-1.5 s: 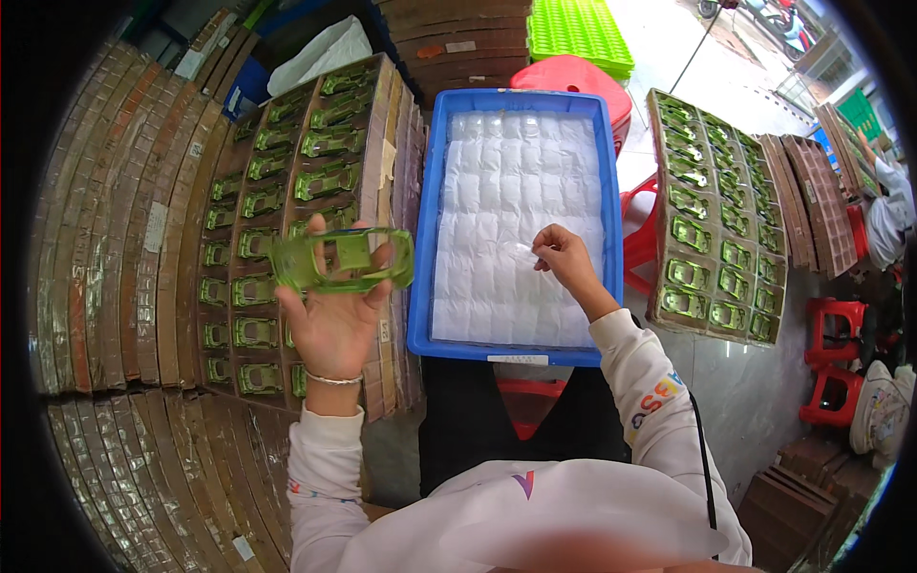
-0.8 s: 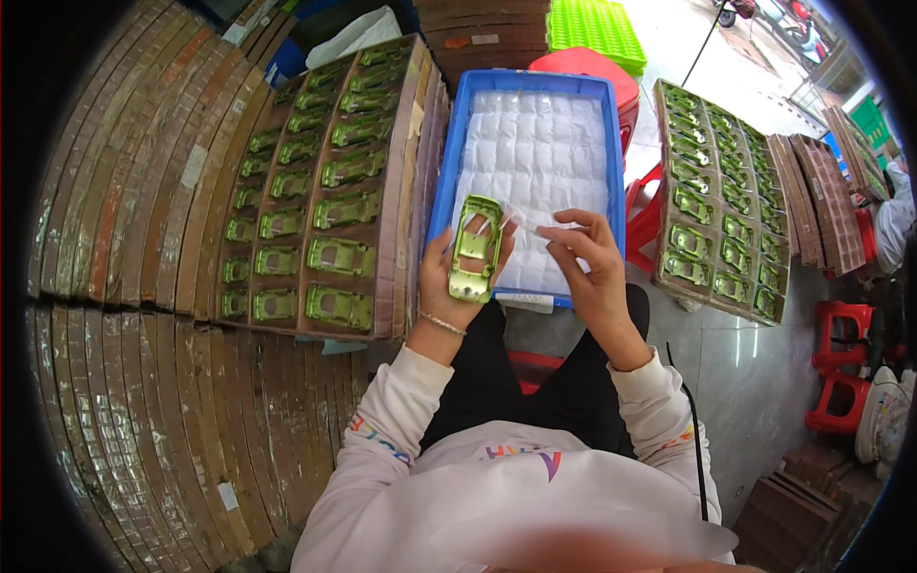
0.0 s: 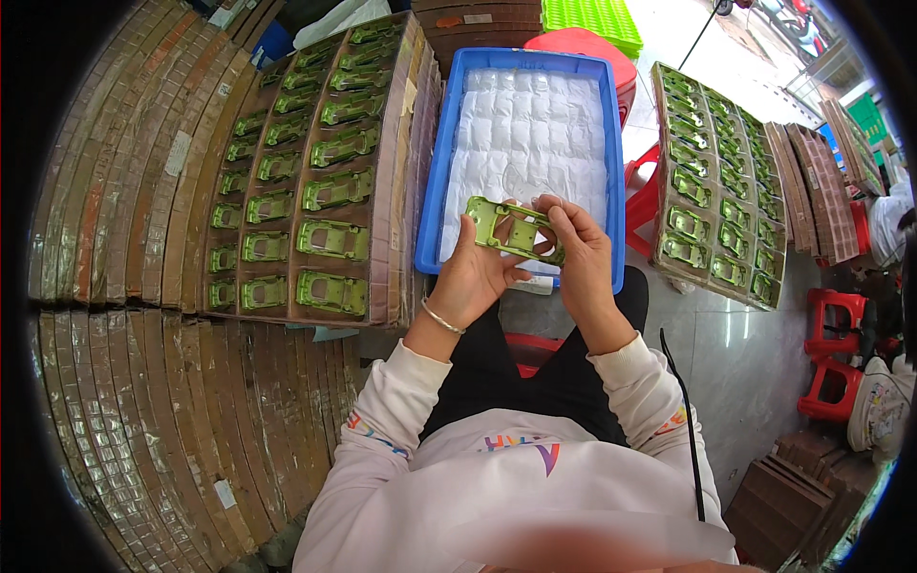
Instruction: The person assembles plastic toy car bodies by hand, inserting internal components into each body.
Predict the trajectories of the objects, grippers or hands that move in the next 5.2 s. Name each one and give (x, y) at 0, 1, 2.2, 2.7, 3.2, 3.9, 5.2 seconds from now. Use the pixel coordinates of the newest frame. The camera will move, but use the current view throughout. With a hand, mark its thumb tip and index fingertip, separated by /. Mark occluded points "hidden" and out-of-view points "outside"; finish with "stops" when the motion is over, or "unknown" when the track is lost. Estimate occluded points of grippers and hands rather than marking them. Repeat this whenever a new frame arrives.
green toy car body: (514, 231) (493, 251) (505, 245) (498, 235) (504, 223) (509, 231) (487, 224)
clear plastic window insert: hidden (494, 255) (504, 252) (498, 241) (501, 227) (507, 233) (487, 229)
left hand: (454, 211)/(517, 210) (454, 205)/(499, 209) (474, 205)/(513, 212) (468, 191)/(504, 200) (495, 231)/(487, 196) (495, 235)/(487, 206) (473, 230)/(462, 194)
right hand: (556, 211)/(542, 201) (528, 294)/(514, 273) (522, 296)/(507, 278) (532, 290)/(503, 276) (526, 244)/(527, 212) (508, 235)/(507, 218) (489, 229)/(491, 217)

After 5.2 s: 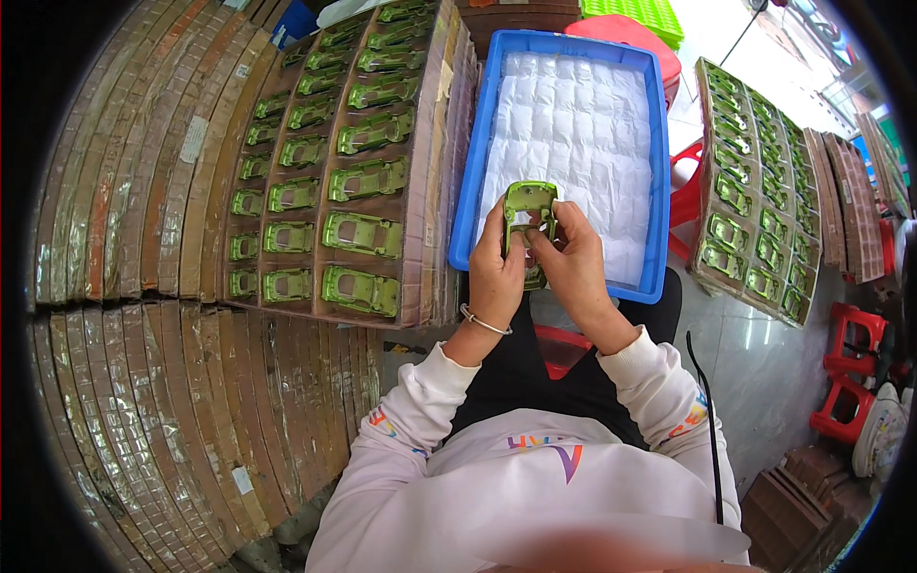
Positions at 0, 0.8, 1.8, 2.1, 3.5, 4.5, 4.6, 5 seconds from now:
green toy car body: (530, 229) (400, 120) (286, 76) hidden (281, 80) stops
green toy car body: (297, 54) (297, 54) (297, 54) (297, 54) (392, 78) (504, 220) (507, 226) (521, 243)
clear plastic window insert: hidden hidden hidden hidden (586, 72) (511, 230) (513, 236) (521, 246)
left hand: (514, 232)/(504, 193) (389, 150)/(390, 132) (272, 78)/(270, 75) (293, 62)/(300, 57) (342, 102)/(360, 94) (456, 193)/(509, 183) (459, 195)/(512, 185) (474, 205)/(523, 193)
right hand: (530, 232)/(533, 220) (439, 153)/(442, 110) (602, 148)/(598, 144) (599, 150)/(595, 147) (578, 79)/(594, 71) (556, 269)/(541, 249) (558, 281)/(541, 260) (551, 294)/(536, 272)

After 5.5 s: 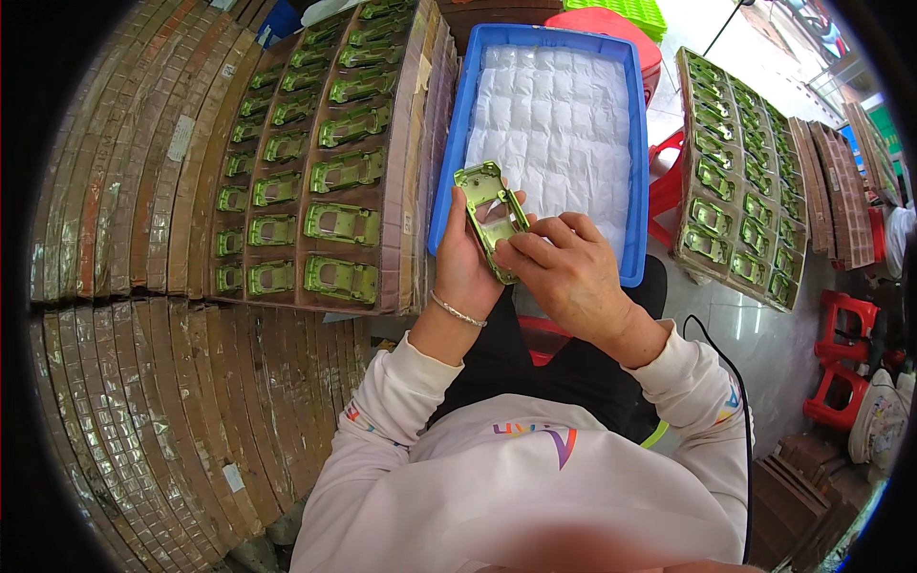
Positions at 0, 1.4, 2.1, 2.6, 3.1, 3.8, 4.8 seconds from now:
green toy car body: (493, 219) (508, 218) (492, 198) (508, 210) (506, 204) (447, 166) (267, 64)
clear plastic window insert: (497, 226) (508, 222) (495, 204) (507, 215) (505, 211) (451, 169) hidden
left hand: (453, 190)/(502, 179) (477, 184)/(519, 181) (491, 198)/(495, 165) (494, 223)/(491, 179) (495, 217)/(485, 176) (455, 169)/(442, 149) (254, 69)/(251, 72)
right hand: (525, 273)/(513, 251) (531, 261)/(521, 249) (553, 234)/(528, 209) (518, 236)/(516, 200) (514, 227)/(512, 195) (470, 179)/(454, 142) (541, 122)/(539, 111)

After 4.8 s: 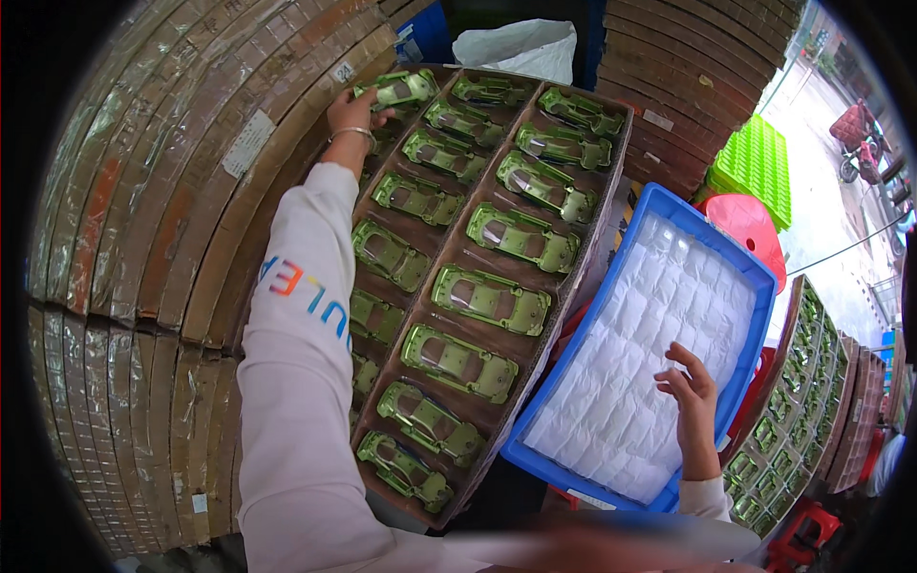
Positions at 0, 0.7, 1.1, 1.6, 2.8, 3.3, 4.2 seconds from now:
green toy car body: (397, 92) (423, 78) hidden hidden hidden hidden hidden
brown compartment tray of green car bodies: (407, 236) (407, 236) (407, 236) (407, 236) (407, 236) (407, 236) (436, 306)
left hand: (378, 89)/(373, 87) (398, 92)/(397, 75) (330, 195)/(338, 177) (270, 365)/(260, 349) (294, 341)/(302, 343) (300, 355)/(303, 348) (331, 490)/(331, 479)
right hand: (672, 373)/(674, 348) (673, 387)/(673, 369) (807, 453)/(808, 431) (803, 538)/(805, 528) (717, 505)/(709, 499) (741, 504)/(746, 498) (579, 450)/(608, 396)

